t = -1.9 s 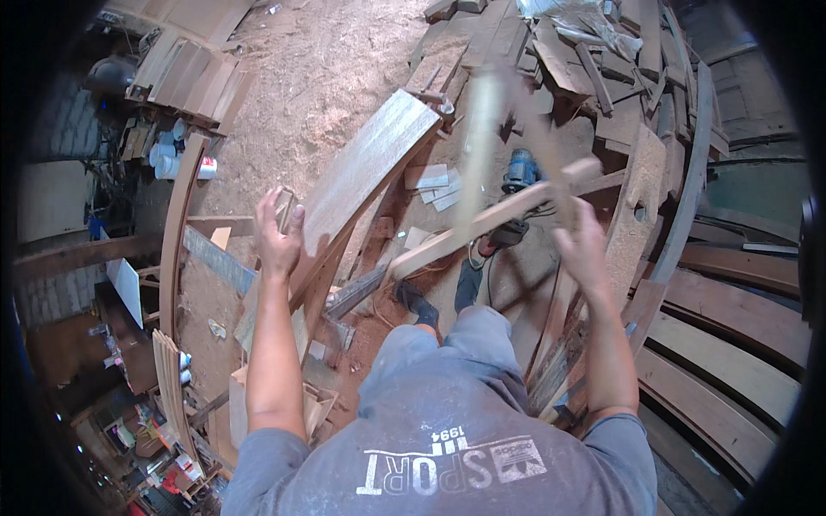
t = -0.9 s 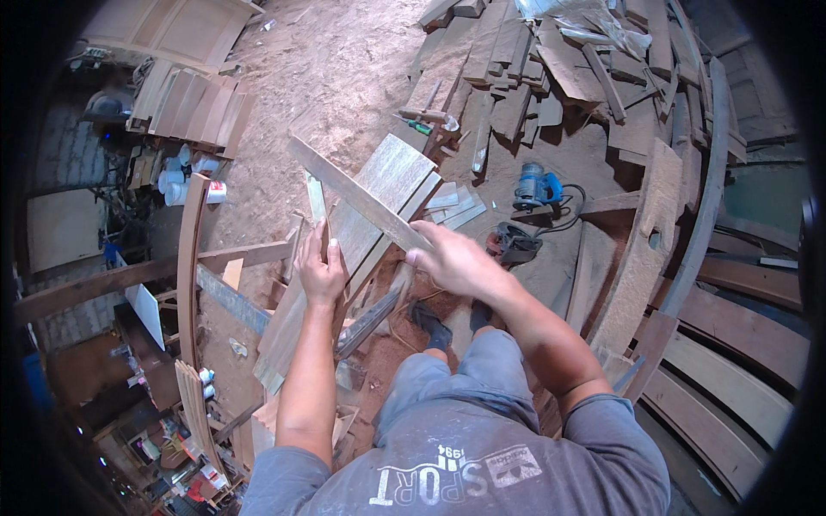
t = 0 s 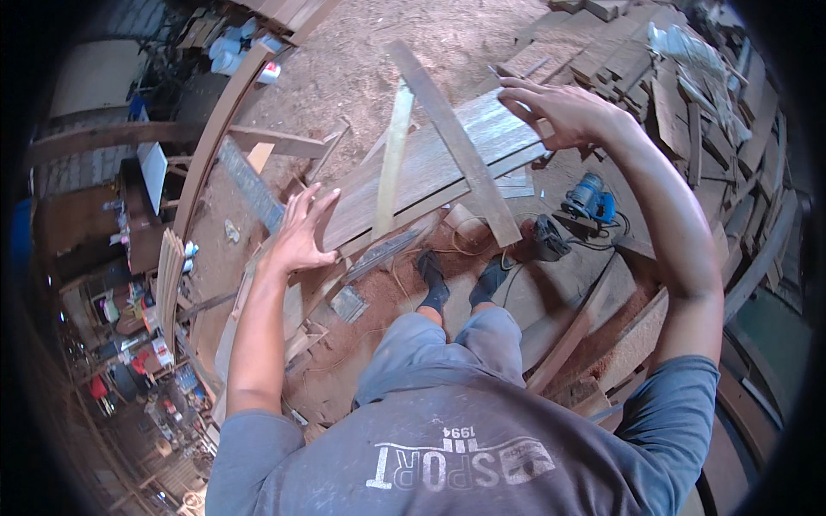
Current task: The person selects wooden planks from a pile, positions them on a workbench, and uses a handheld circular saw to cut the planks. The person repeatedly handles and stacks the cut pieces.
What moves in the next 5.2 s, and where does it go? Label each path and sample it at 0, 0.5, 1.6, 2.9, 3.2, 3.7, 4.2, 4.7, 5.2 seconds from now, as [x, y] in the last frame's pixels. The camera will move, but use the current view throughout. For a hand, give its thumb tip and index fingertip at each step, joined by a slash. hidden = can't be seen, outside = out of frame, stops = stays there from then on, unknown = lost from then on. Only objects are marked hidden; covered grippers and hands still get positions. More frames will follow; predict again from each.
wooden T-shaped saw guide with diagonal brace: [436, 152] [436, 152] [436, 152] [492, 151] [448, 145] [367, 158] [455, 145] [401, 146] [365, 127]
red handheld circular saw: [542, 240] [542, 240] [542, 240] [542, 240] [542, 240] [541, 243] [540, 270] [590, 286] [552, 222]
stack of pale wide wooden planks: [410, 178] [417, 174] [325, 201] stops
left hand: [331, 254]/[335, 193] [333, 255]/[336, 192] [427, 178]/[392, 133] [394, 151]/[379, 127] [383, 154]/[370, 132] [367, 150]/[363, 126] [387, 155]/[377, 134] [418, 151]/[401, 147] [414, 151]/[397, 152]
right hand: [544, 138]/[504, 92] [548, 138]/[503, 93] [535, 181]/[558, 161] [472, 214]/[487, 201] [509, 228]/[500, 233] [510, 226]/[516, 224] [539, 265]/[550, 268] [585, 301]/[596, 289] [553, 235]/[562, 225]

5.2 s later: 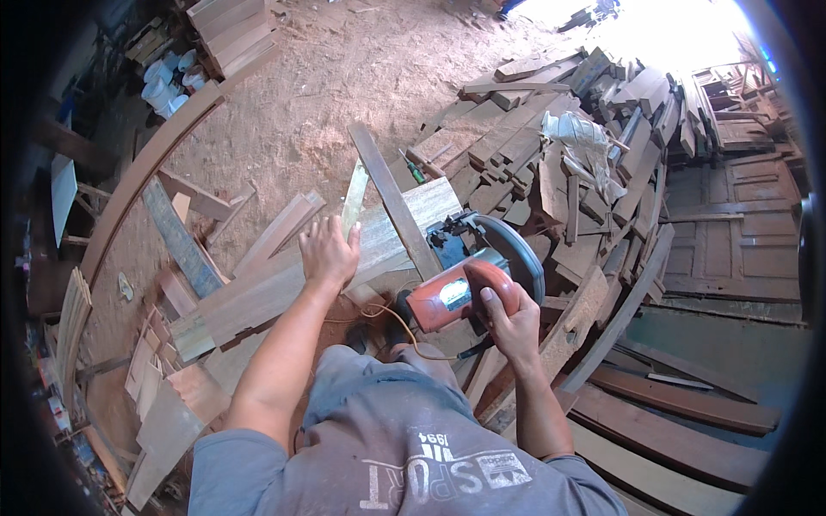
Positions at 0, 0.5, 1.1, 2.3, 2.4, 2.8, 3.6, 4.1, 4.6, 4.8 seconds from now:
wooden T-shaped saw guide with diagonal brace: [385, 206] [385, 204] [384, 198] [379, 192] [378, 192] [377, 185] [363, 156] [390, 217] [361, 227] [323, 231]
red handheld circular saw: [472, 284] [467, 275] [456, 259] [440, 226] [439, 225] [434, 212] [414, 181] [504, 273] [441, 330] [433, 330]
left hand: [356, 226]/[338, 225] [358, 229]/[339, 225] [358, 230]/[339, 229] [358, 231]/[340, 229] [358, 231]/[340, 229] [358, 231]/[339, 225] [349, 231]/[337, 219] [358, 223]/[340, 222] [333, 228]/[322, 230] [324, 230]/[319, 231]
right hand: [485, 290]/[487, 283] [473, 293]/[473, 273] [465, 270]/[462, 253] [447, 224]/[443, 211] [446, 222]/[443, 209] [440, 207]/[436, 198] [415, 166]/[415, 173] [542, 280]/[519, 276] [444, 320]/[447, 327] [434, 322]/[440, 326]

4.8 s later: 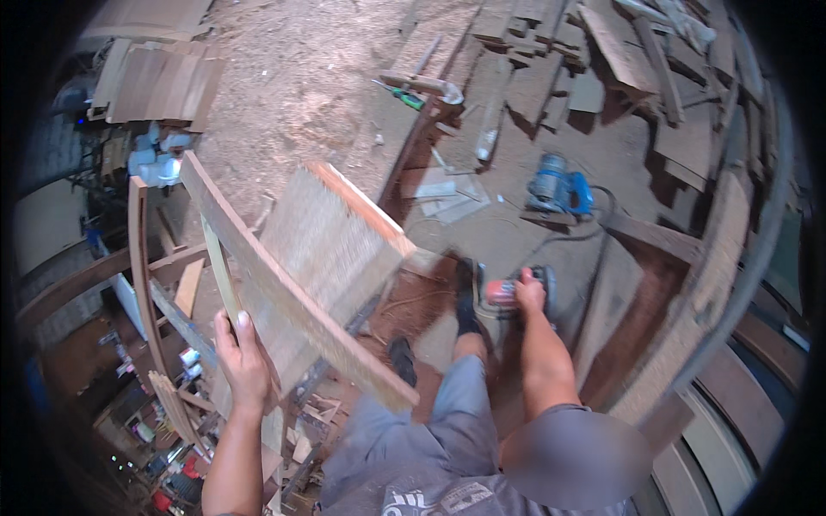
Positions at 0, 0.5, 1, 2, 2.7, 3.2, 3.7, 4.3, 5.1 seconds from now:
wooden T-shaped saw guide with diagonal brace: [271, 284] [260, 303] [281, 269] [661, 335] [686, 320] [693, 393] stops
red handheld circular saw: [516, 293] [537, 267] [520, 269] stops
stack of pale wide wooden planks: [307, 284] [307, 284] [307, 284] [307, 284] [266, 324] [294, 309] [298, 324] [52, 303] [131, 344]
left hand: [241, 313]/[246, 307] [239, 331]/[238, 315] [269, 306]/[260, 303] [244, 264]/[246, 247] [250, 346]/[227, 323] [330, 396]/[340, 375] [286, 349]/[314, 327] [85, 433]/[81, 396] [161, 398]/[145, 402]
right hand: [516, 282]/[528, 281] [495, 264]/[501, 263] [320, 226]/[288, 194] [650, 367]/[632, 351] [700, 353]/[707, 357] [394, 181]/[402, 185] [443, 213]/[444, 197] [323, 364]/[325, 331] [92, 377]/[104, 281]

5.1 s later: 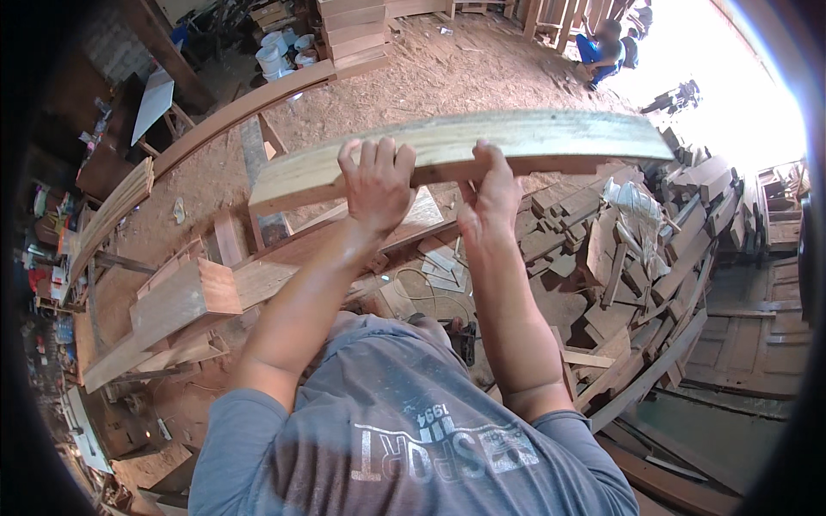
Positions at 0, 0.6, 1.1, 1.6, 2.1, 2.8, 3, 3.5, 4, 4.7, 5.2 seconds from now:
stack of pale wide wooden planks: [452, 150] [418, 208] [424, 212] [428, 212] [422, 217] [397, 224] [385, 226] [382, 224] [380, 225] [363, 234] [358, 234]
left hand: [404, 167]/[409, 158] [420, 215]/[420, 200] [312, 268]/[302, 262] [279, 252]/[261, 246] [305, 265]/[301, 266] [288, 277]/[282, 280] [281, 286]/[280, 292] [280, 283]/[282, 292] [277, 283]/[275, 292] [262, 292]/[261, 305] [260, 294]/[261, 299]
right hand: [484, 144]/[499, 145] [474, 191]/[472, 193] [480, 197]/[479, 198] [481, 199]/[479, 200] [483, 199]/[481, 204] [489, 199]/[485, 204] [477, 203]/[475, 208] [492, 193]/[488, 202] [499, 198]/[500, 201] [486, 201]/[482, 206] [482, 202]/[479, 206]

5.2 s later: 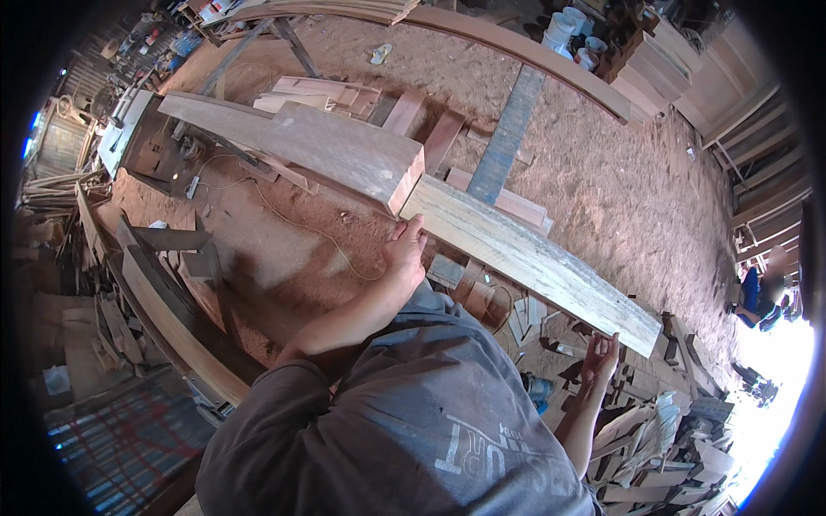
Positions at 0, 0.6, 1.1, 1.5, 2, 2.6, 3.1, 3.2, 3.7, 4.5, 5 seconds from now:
stack of pale wide wooden planks: [533, 259] [533, 256] [536, 261] [534, 262] [532, 265] [535, 268] [548, 268] [550, 269] [538, 267] [542, 260] [533, 260]
left hand: [420, 218]/[412, 218] [418, 218]/[412, 216] [417, 217]/[408, 221] [414, 217]/[404, 221] [358, 203]/[361, 199] [348, 189]/[351, 183] [352, 183]/[348, 172] [353, 183]/[349, 172] [355, 187]/[351, 181] [359, 181]/[356, 174] [373, 216]/[372, 216]
right hand: [618, 334]/[611, 330] [618, 333]/[609, 329] [615, 333]/[608, 330] [615, 331]/[607, 332] [615, 332]/[605, 333] [608, 329]/[603, 324] stops

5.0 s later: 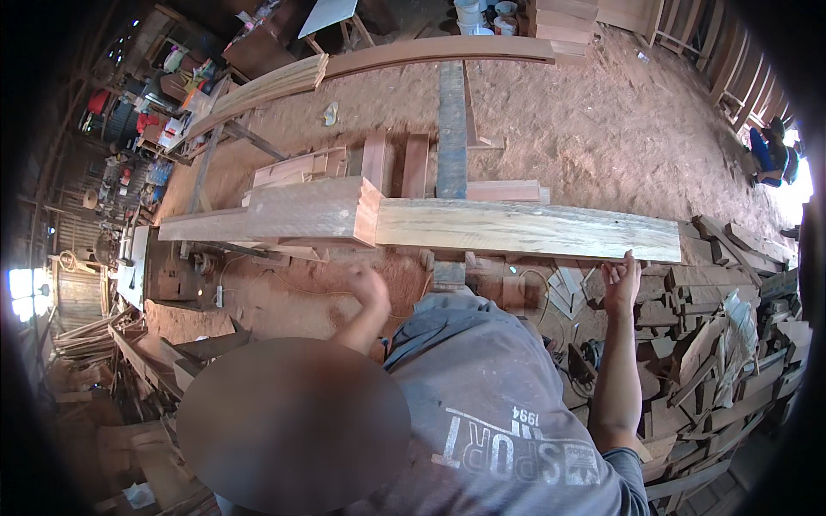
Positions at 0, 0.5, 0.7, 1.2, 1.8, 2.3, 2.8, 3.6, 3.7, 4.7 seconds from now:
stack of pale wide wooden planks: [532, 230] [526, 232] [525, 233] [546, 229] [574, 229] [563, 219] [554, 218] [553, 215] [553, 216] [512, 211]
left hand: [369, 255]/[369, 256] [471, 260]/[481, 198] [471, 258]/[481, 198] [458, 257]/[477, 197] [449, 252]/[470, 193] [446, 245]/[466, 185] [540, 201]/[534, 184] [540, 203]/[533, 194] [540, 204]/[533, 194] [448, 213]/[447, 198]
right hand: [632, 252]/[627, 254] [635, 254]/[633, 260] [637, 260]/[632, 262] [648, 271]/[628, 262] [642, 270]/[623, 259] [636, 277]/[622, 261] [530, 255]/[547, 252] [508, 251]/[542, 250] [508, 251]/[542, 251] [409, 276]/[422, 251]

